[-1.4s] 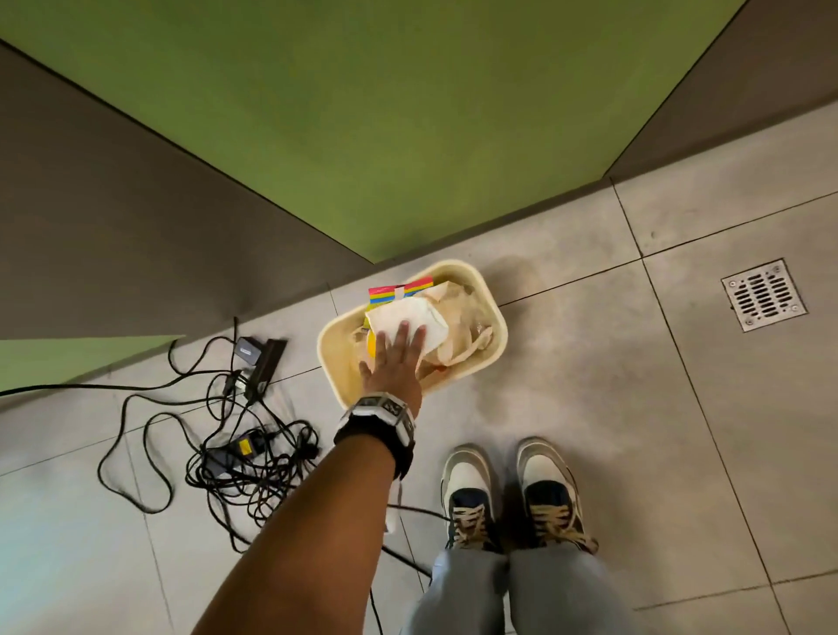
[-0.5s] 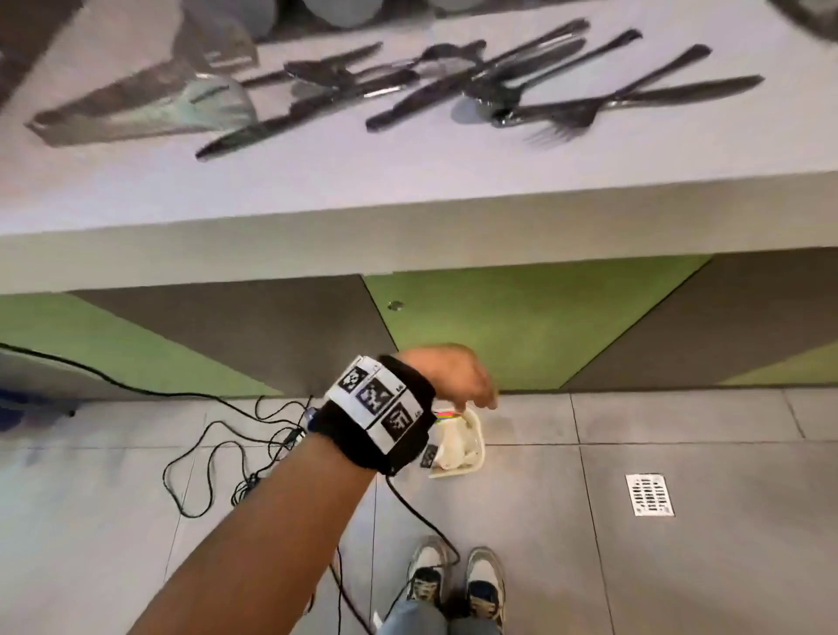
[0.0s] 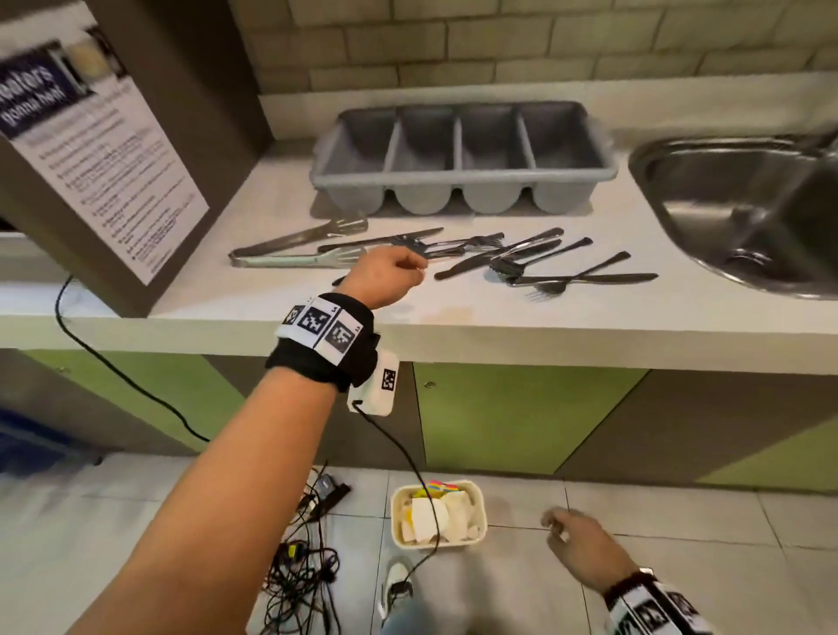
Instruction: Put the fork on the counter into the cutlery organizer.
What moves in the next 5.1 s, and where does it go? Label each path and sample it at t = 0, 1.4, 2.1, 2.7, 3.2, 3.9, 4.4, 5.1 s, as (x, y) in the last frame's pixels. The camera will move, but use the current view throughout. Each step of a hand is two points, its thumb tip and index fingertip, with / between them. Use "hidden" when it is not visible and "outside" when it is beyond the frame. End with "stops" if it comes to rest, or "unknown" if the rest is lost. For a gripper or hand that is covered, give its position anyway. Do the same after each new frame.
steel spoon: (540, 257) (550, 255) (544, 246) (465, 146) (365, 137) (370, 170) stops
steel fork: (580, 275) (574, 285) (575, 266) (538, 140) (446, 109) hidden hidden (428, 166)

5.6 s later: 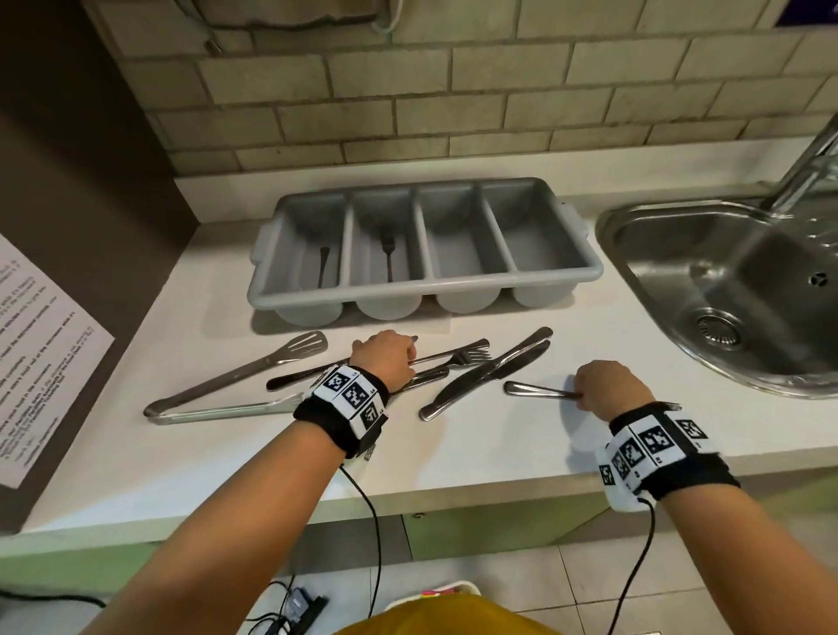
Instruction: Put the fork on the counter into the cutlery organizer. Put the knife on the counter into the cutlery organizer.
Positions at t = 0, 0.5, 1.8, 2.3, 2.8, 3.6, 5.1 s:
steel fork: (443, 367) (446, 364) (395, 269) (382, 257) stops
steel table knife: (576, 395) (589, 385) (606, 299) hidden hidden (451, 252) (451, 252)
steel table knife: (495, 364) (495, 364) (495, 364) (495, 364) (495, 364) (495, 364) (484, 335)
left hand: (411, 369)/(415, 360) (424, 379)/(416, 368) (406, 253)/(399, 253) unknown
right hand: (585, 398)/(584, 396) (582, 375)/(577, 388) (581, 330)/(557, 310) unknown

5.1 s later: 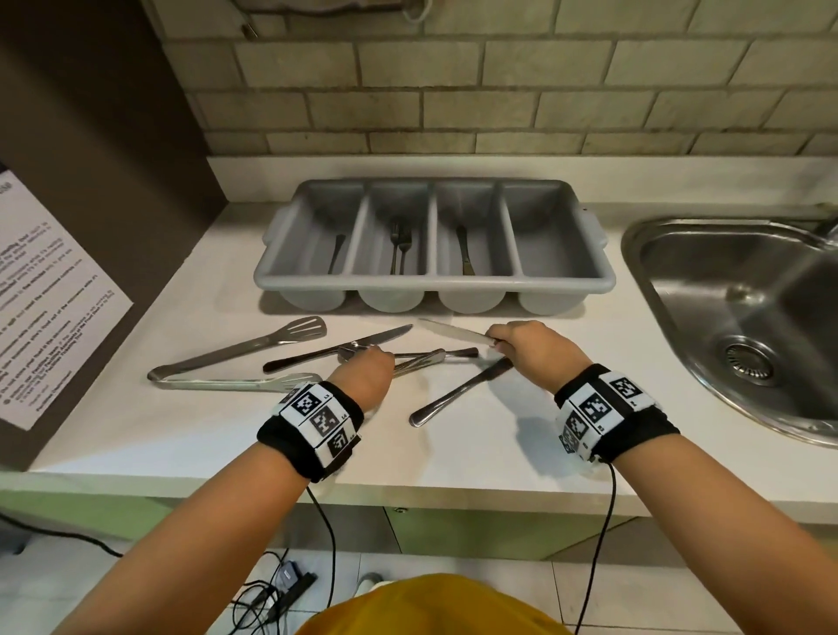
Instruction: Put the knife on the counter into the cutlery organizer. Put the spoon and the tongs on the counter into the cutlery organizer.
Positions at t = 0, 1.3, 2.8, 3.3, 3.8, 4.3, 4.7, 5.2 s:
steel table knife: (482, 338) hidden (463, 251) stops
steel table knife: (399, 368) hidden (468, 251) stops
steel table knife: (471, 382) (471, 382) (471, 382) (476, 379) (490, 384) (494, 360) (490, 251) (443, 223)
steel spoon: (412, 355) (412, 355) (412, 355) (416, 363) (412, 365) (421, 251) (318, 191) (322, 249)

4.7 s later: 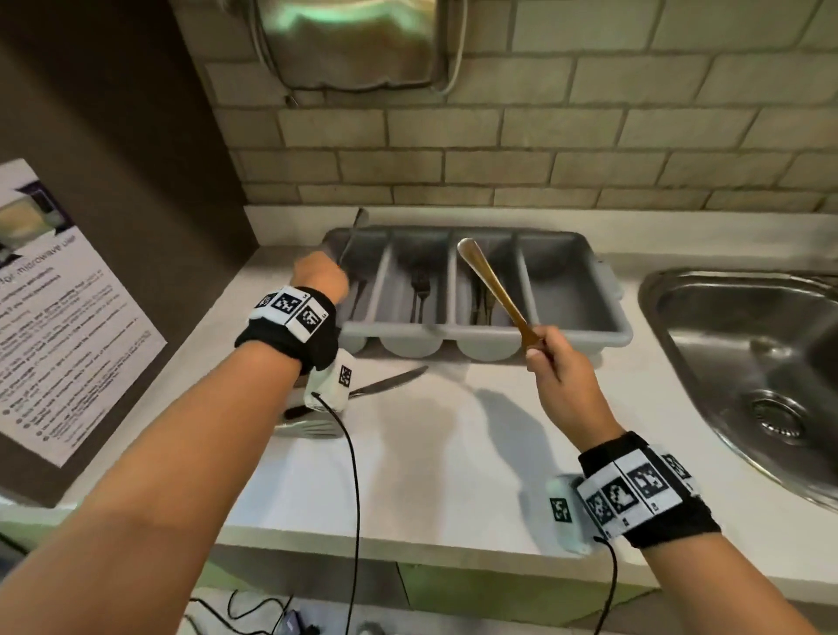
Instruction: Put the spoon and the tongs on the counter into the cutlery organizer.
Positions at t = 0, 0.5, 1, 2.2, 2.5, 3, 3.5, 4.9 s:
steel table knife: (511, 310) (464, 279) hidden (472, 302) stops
steel spoon: (347, 246) (347, 297) (347, 297) (347, 297) (347, 297) (347, 297) (347, 297) hidden
steel table knife: (360, 391) (360, 391) (360, 391) (354, 395) (353, 396) (361, 402) (381, 407) (469, 300)
steel tongs: (304, 422) (304, 422) (304, 422) (304, 422) (265, 411) (274, 413) (282, 381) (367, 264)
right hand: (530, 349)/(518, 343) (477, 321)/(472, 305) unknown

